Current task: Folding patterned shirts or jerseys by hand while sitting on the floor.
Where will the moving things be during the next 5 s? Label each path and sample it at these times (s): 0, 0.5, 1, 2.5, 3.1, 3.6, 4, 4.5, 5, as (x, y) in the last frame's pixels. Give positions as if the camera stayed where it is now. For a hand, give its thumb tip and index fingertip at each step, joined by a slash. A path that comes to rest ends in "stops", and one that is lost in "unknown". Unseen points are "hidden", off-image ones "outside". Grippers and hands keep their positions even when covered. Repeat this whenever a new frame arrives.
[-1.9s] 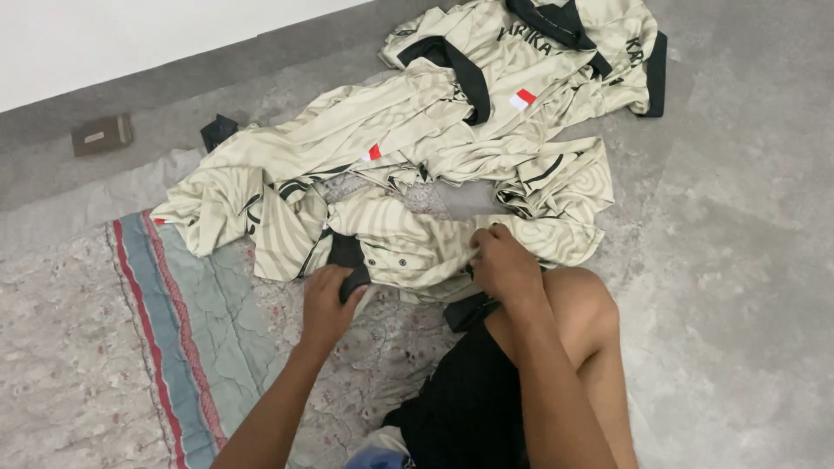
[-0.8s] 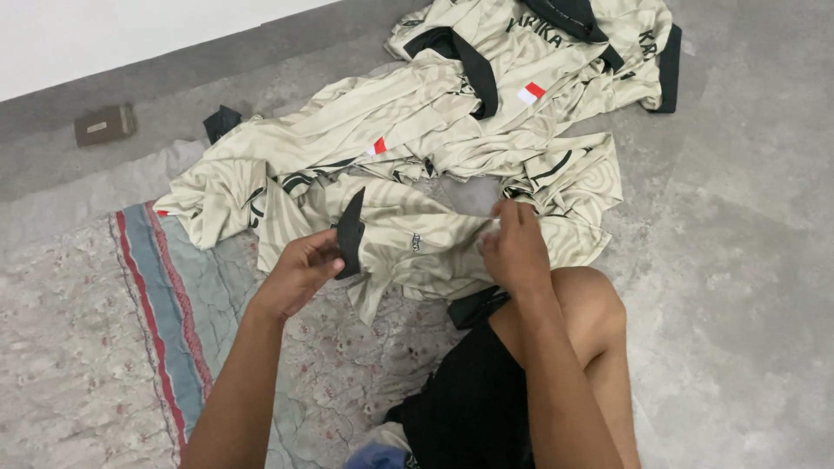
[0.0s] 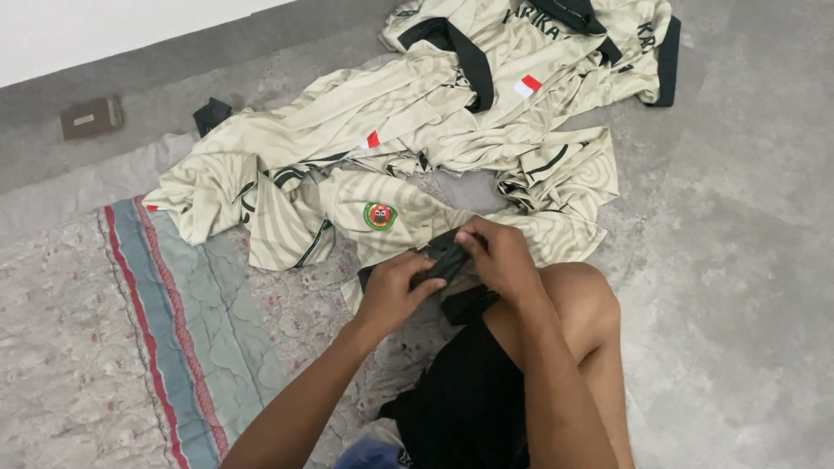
cream patterned long-sleeve jersey with black collar: (401, 228) (403, 230) (404, 229) (412, 234) (410, 231) (409, 232) (410, 235) (414, 244) (404, 237)
left hand: (442, 279)/(434, 266) (418, 295)/(419, 271) (406, 279)/(392, 259) (414, 279)/(386, 262) (395, 261)/(387, 257) (371, 281)/(373, 274) (389, 307)/(389, 282) (370, 270)/(364, 277) (384, 275)/(371, 269)
right hand: (458, 236)/(458, 239) (488, 217)/(475, 208) (449, 269)/(459, 236) (487, 244)/(476, 234) (476, 251)/(472, 230) (486, 231)/(481, 223) (498, 225)/(501, 219) (512, 215)/(509, 210) (437, 252)/(429, 215)

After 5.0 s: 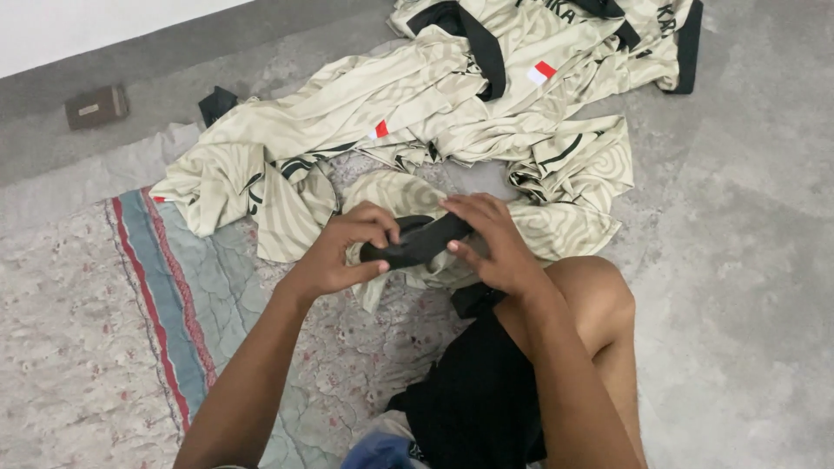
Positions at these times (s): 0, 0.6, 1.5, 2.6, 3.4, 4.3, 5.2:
cream patterned long-sleeve jersey with black collar: (414, 227) (410, 230) (406, 229) (410, 225) (415, 234) (417, 239) (709, 298)
left hand: (394, 264)/(381, 259) (385, 264)/(379, 240) (374, 272)/(379, 264) (406, 275)/(409, 272) (359, 271)/(361, 254) (399, 306)/(387, 298) (663, 214)/(665, 211)
right hand: (448, 242)/(440, 204) (451, 239)/(451, 234) (438, 270)/(452, 259) (448, 263)/(448, 252) (475, 260)/(467, 221) (504, 229)/(498, 213) outside

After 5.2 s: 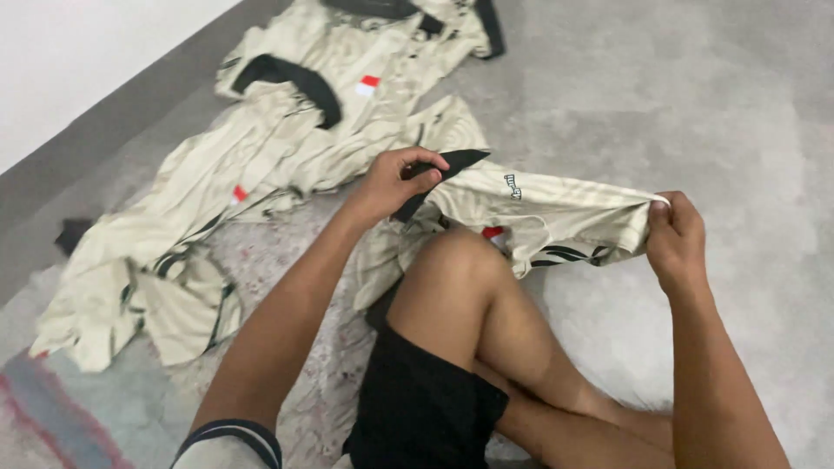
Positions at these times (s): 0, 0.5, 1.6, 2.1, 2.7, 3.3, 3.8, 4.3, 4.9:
cream patterned long-sleeve jersey with black collar: (521, 219) (655, 295) (672, 299) (662, 299) (649, 287) stops
left hand: (441, 174)/(444, 170) (550, 289)/(571, 277) (607, 290)/(628, 275) (606, 270)/(618, 259) (616, 250)/(614, 240) (611, 238)/(606, 230) (620, 249)/(627, 239) (609, 260)/(615, 248) (610, 235)/(614, 226)
right hand: (663, 203)/(648, 210) (766, 318)/(770, 318) (602, 315)/(634, 290) (611, 323)/(620, 297) (666, 298)/(654, 285) (688, 299)/(691, 287) (655, 299)/(689, 284) (674, 297)/(678, 288) (708, 311)/(705, 288)

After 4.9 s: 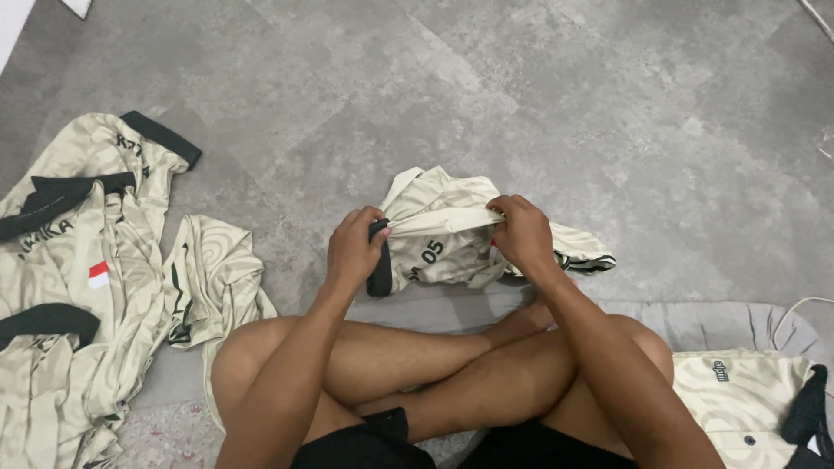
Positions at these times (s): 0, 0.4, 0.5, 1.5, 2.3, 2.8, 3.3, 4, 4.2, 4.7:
cream patterned long-sleeve jersey with black collar: (456, 234) (458, 231) (457, 231) (450, 233) (452, 238) (434, 222) (432, 225) (435, 232) (435, 231) (429, 227)
left hand: (386, 229)/(383, 220) (414, 256)/(404, 218) (427, 261)/(414, 221) (370, 218)/(378, 209) (392, 254)/(398, 241) (360, 204)/(320, 185) (394, 274)/(394, 229) (403, 278)/(388, 247) (405, 258)/(394, 229) (434, 271)/(429, 262)
right hand: (505, 224)/(490, 208) (485, 230)/(478, 223) (474, 241)/(468, 231) (534, 218)/(535, 201) (522, 263)/(511, 244) (512, 234)/(518, 177) (534, 228)/(528, 216) (541, 191)/(530, 183) (513, 202)/(504, 193) (462, 265)/(453, 251)

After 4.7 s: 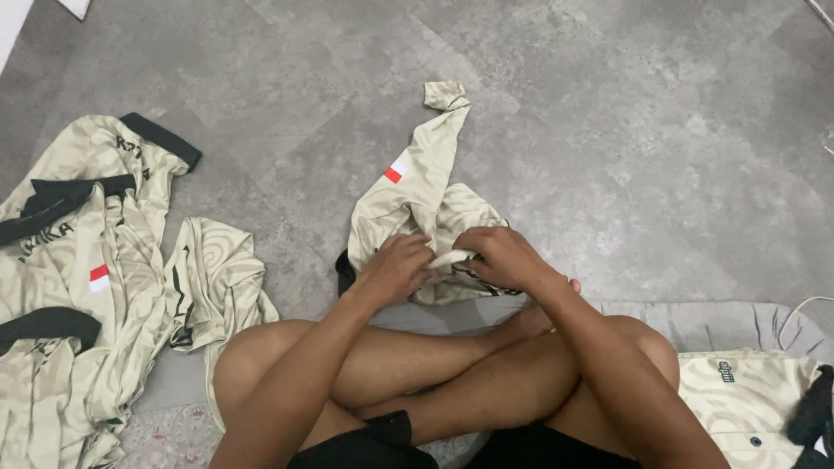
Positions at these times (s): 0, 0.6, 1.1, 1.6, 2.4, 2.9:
cream patterned long-sleeve jersey with black collar: (430, 228) (438, 235) (441, 237) stops
left hand: (435, 272)/(431, 263) (404, 237)/(406, 232) (406, 244)/(406, 238) (397, 237)/(396, 233) (401, 252)/(404, 246) (399, 254)/(396, 246)
right hand: (464, 265)/(455, 252) (516, 212)/(520, 204) (551, 212)/(536, 200) (560, 204)/(554, 190) (573, 193)/(570, 180) (579, 181)/(580, 171)

